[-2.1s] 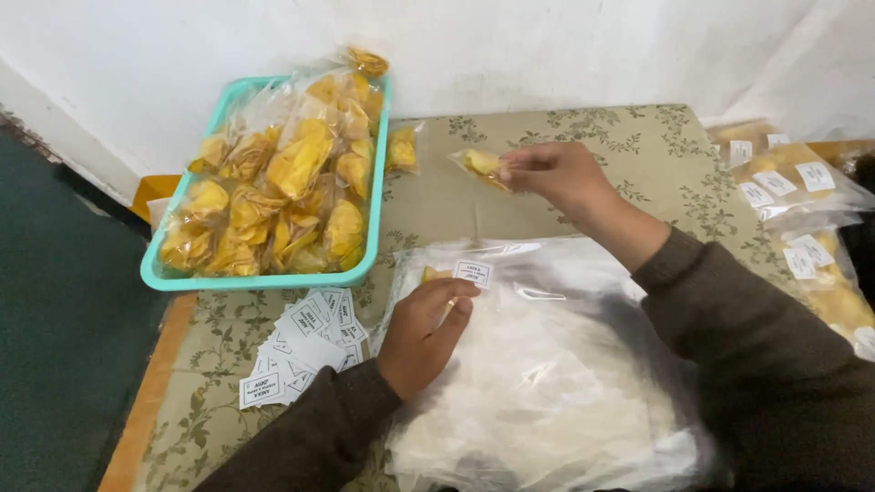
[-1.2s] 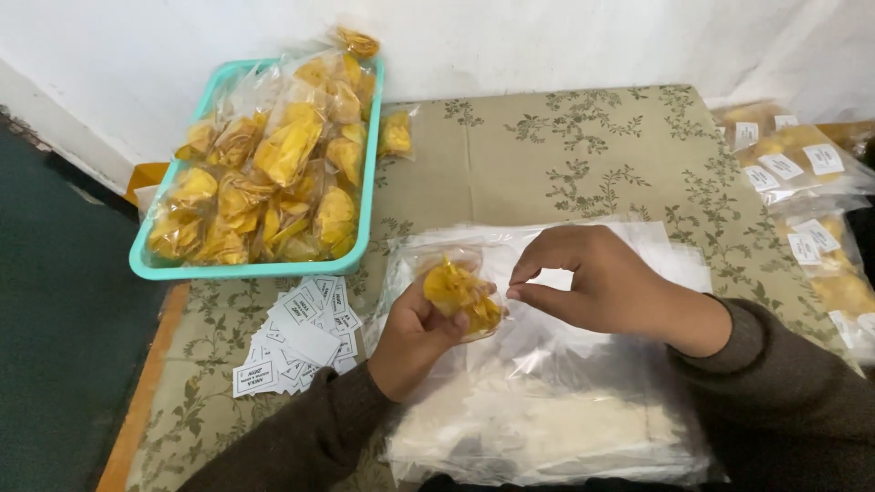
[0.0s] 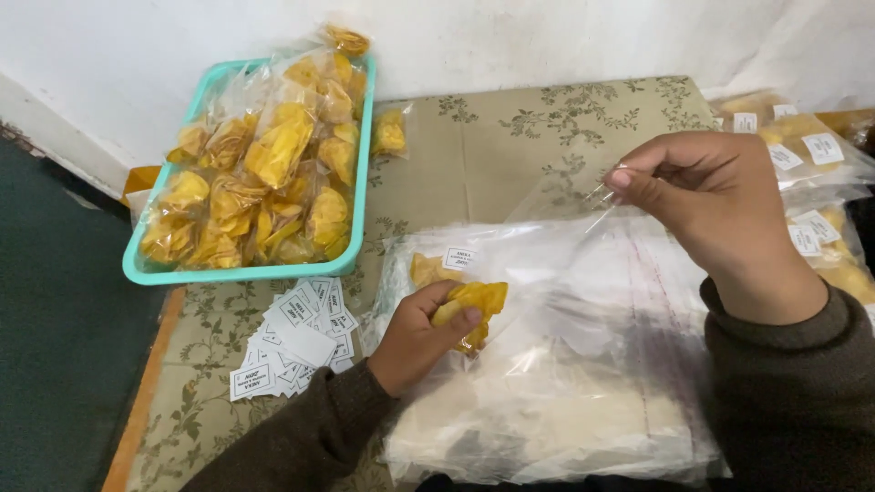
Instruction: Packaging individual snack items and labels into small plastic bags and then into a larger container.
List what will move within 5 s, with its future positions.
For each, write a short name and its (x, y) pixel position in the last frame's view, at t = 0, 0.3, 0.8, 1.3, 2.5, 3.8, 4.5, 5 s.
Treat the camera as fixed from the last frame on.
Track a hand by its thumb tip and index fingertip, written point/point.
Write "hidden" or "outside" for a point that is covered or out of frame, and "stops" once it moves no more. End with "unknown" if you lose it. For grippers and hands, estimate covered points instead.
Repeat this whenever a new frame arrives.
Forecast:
small bag of yellow chips: (474, 310) (471, 311) (540, 483) (539, 478) (463, 329) (469, 328) (472, 336) (472, 336)
white printed label: hidden hidden hidden hidden hidden (645, 196) (517, 292) (512, 307)
left hand: (478, 311)/(483, 302) (478, 313)/(478, 292) outside/(576, 454) outside/(575, 456) (463, 340)/(473, 291) (465, 338)/(476, 305) (480, 343)/(487, 318) (480, 343)/(484, 308)
right hand: (608, 176)/(611, 177) (654, 146)/(645, 163) (404, 307)/(402, 311) (307, 358)/(325, 322) (513, 297)/(493, 281) (819, 185)/(690, 176) (720, 212)/(563, 290) (651, 237)/(545, 301)

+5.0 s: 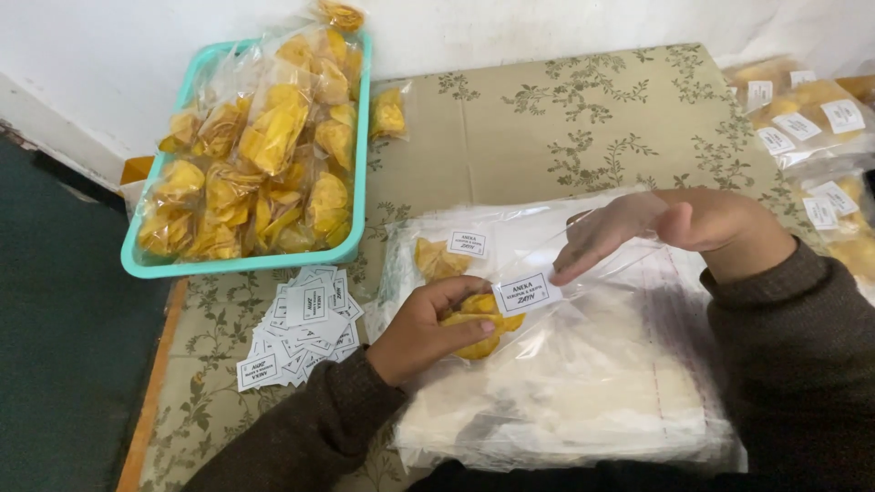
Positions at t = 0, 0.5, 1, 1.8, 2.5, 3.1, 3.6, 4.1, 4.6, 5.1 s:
small bag of yellow chips: (484, 323) (485, 316) (483, 315) (475, 309) (473, 306) (477, 306) (477, 306) (474, 314) (476, 330) (467, 336)
white printed label: (526, 292) (525, 280) (525, 286) (521, 284) (515, 282) (509, 277) (505, 280) (508, 287) (508, 298) (496, 312)
left hand: (492, 329)/(495, 293) (493, 322)/(493, 288) (495, 322)/(496, 295) (492, 318)/(488, 288) (486, 311)/(481, 281) (492, 313)/(484, 273) (484, 311)/(479, 272) (489, 310)/(484, 272) (478, 296)/(493, 292) (475, 302)/(486, 300)
right hand: (680, 214)/(560, 285) (690, 187)/(558, 267) (658, 284)/(541, 271) (628, 310)/(533, 284) (617, 288)/(527, 273) (592, 305)/(508, 267) (586, 286)/(506, 265) (582, 307)/(511, 279) (574, 319)/(507, 298) (574, 340)/(490, 307)

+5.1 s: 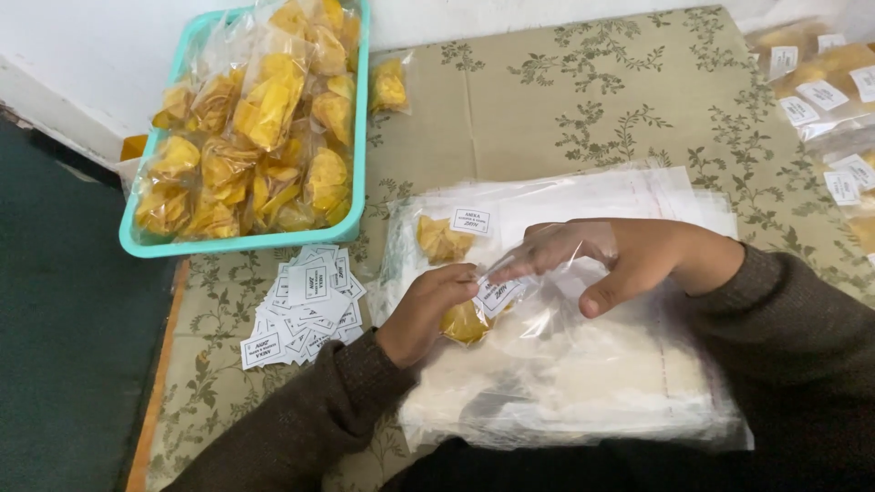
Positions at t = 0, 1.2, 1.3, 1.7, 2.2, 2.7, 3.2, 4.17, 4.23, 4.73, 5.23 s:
small bag of yellow chips: (470, 317) (478, 318) (477, 310) (473, 286) (475, 286) (503, 296) (495, 297) (497, 288) (498, 299) (694, 87) (712, 160)
white printed label: (500, 292) (501, 299) (492, 289) (474, 274) (474, 276) (503, 295) (495, 300) (508, 281) (514, 294) (746, 82) hidden
left hand: (478, 282)/(490, 280) (488, 286)/(497, 281) (481, 278)/(489, 264) (459, 257)/(483, 252) (455, 261)/(485, 254) (484, 284)/(499, 275) (475, 275)/(485, 275) (495, 287)/(490, 262) (498, 292)/(494, 266) (520, 286)/(514, 278) (535, 307)/(534, 312)
right hand: (582, 321)/(493, 287) (592, 315)/(509, 279) (610, 274)/(537, 252) (581, 214)/(561, 172) (586, 213)/(558, 183) (548, 235)/(550, 243) (536, 250)/(563, 142) (543, 245)/(517, 207) (532, 263)/(510, 222) (760, 45)/(720, 50) unknown

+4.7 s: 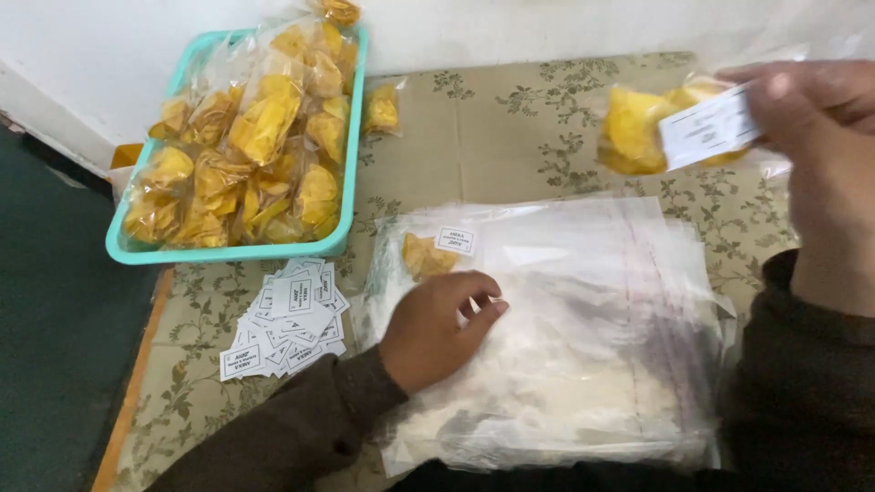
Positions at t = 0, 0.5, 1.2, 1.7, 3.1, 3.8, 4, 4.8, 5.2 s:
small bag of yellow chips: (663, 130) (681, 196) (705, 285) (686, 195) (674, 185) (549, 205) (545, 275) (465, 286) (432, 307)
white printed label: (708, 128) hidden hidden (728, 188) (701, 173) (572, 195) (559, 264) (477, 278) (477, 292)
large clear plastic bag: (540, 273) (540, 273) (564, 272) (544, 238) (551, 227) (541, 229) (546, 250) (525, 261) (560, 307)
left hand: (503, 306)/(497, 298) (517, 327)/(516, 332) (498, 313)/(502, 301) (459, 271)/(467, 265) (456, 276)/(455, 262) (484, 298)/(484, 276) (500, 313)/(499, 280) (479, 333)/(477, 241) (538, 373)/(528, 278)

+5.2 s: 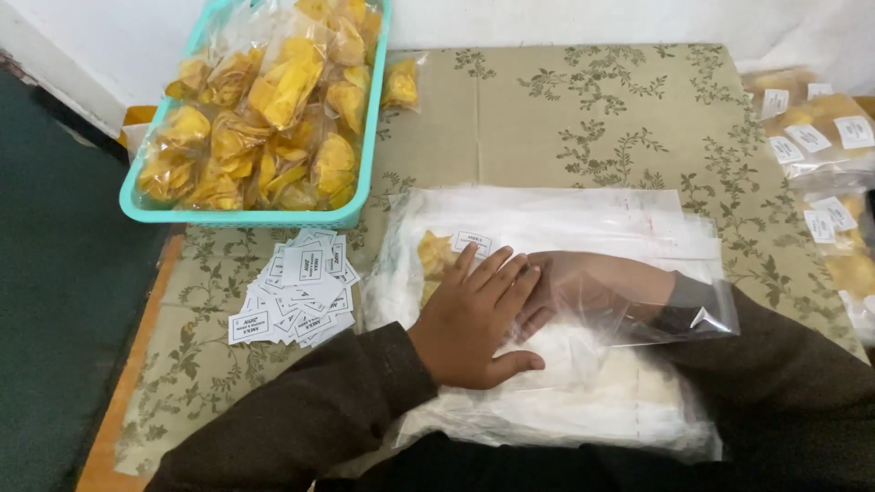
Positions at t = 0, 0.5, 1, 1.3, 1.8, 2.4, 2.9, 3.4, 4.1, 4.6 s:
small bag of yellow chips: (437, 294) (475, 298) stops
large clear plastic bag: (567, 301) (565, 294) (556, 279) (550, 258) (544, 262) stops
small bag of yellow chips: hidden hidden hidden hidden hidden (469, 11) (537, 252) (469, 274) (469, 281) (467, 267)
left hand: (543, 364)/(539, 270) (514, 321)/(496, 246) (516, 323)/(491, 239) (520, 303)/(487, 214) (383, 8)/outside (458, 25)/(445, 36) (482, 269)/(488, 249) (467, 281)/(467, 243) (478, 303)/(491, 246) (454, 288)/(463, 224)
right hand: (525, 295)/(505, 304) (509, 294)/(498, 289) (534, 240)/(510, 241) (681, 126)/(651, 152) outside outside/(870, 37) (577, 255)/(566, 269) (525, 292)/(512, 265) (651, 203)/(641, 222) (618, 220)/(622, 227)

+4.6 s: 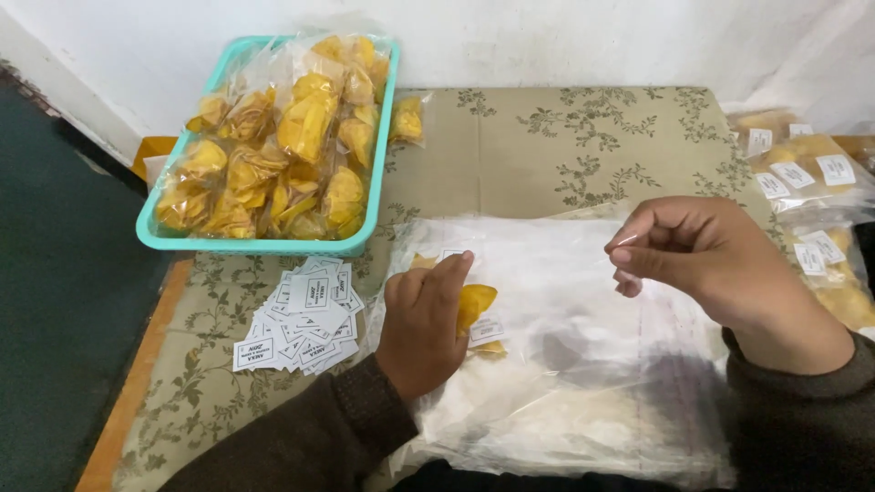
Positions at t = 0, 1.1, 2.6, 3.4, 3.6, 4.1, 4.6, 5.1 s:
small bag of yellow chips: (472, 305) (506, 433) (456, 295) (451, 280) (448, 279) (456, 284) (457, 283) (468, 285)
white printed label: hidden hidden (693, 176) (580, 215) (581, 212) (545, 262) (523, 266) (543, 260)
left hand: (455, 320)/(465, 260) outside/(515, 393) (484, 308)/(435, 260) (476, 300)/(427, 253) (472, 293)/(424, 252) (476, 301)/(432, 254) (478, 301)/(437, 255) (478, 309)/(456, 270)
right hand: (612, 258)/(616, 265) (377, 315)/(370, 314) (730, 160)/(731, 176) (607, 214)/(617, 224) (609, 212)/(633, 226) (578, 258)/(566, 255) (590, 303)/(522, 244) (562, 270)/(543, 266)

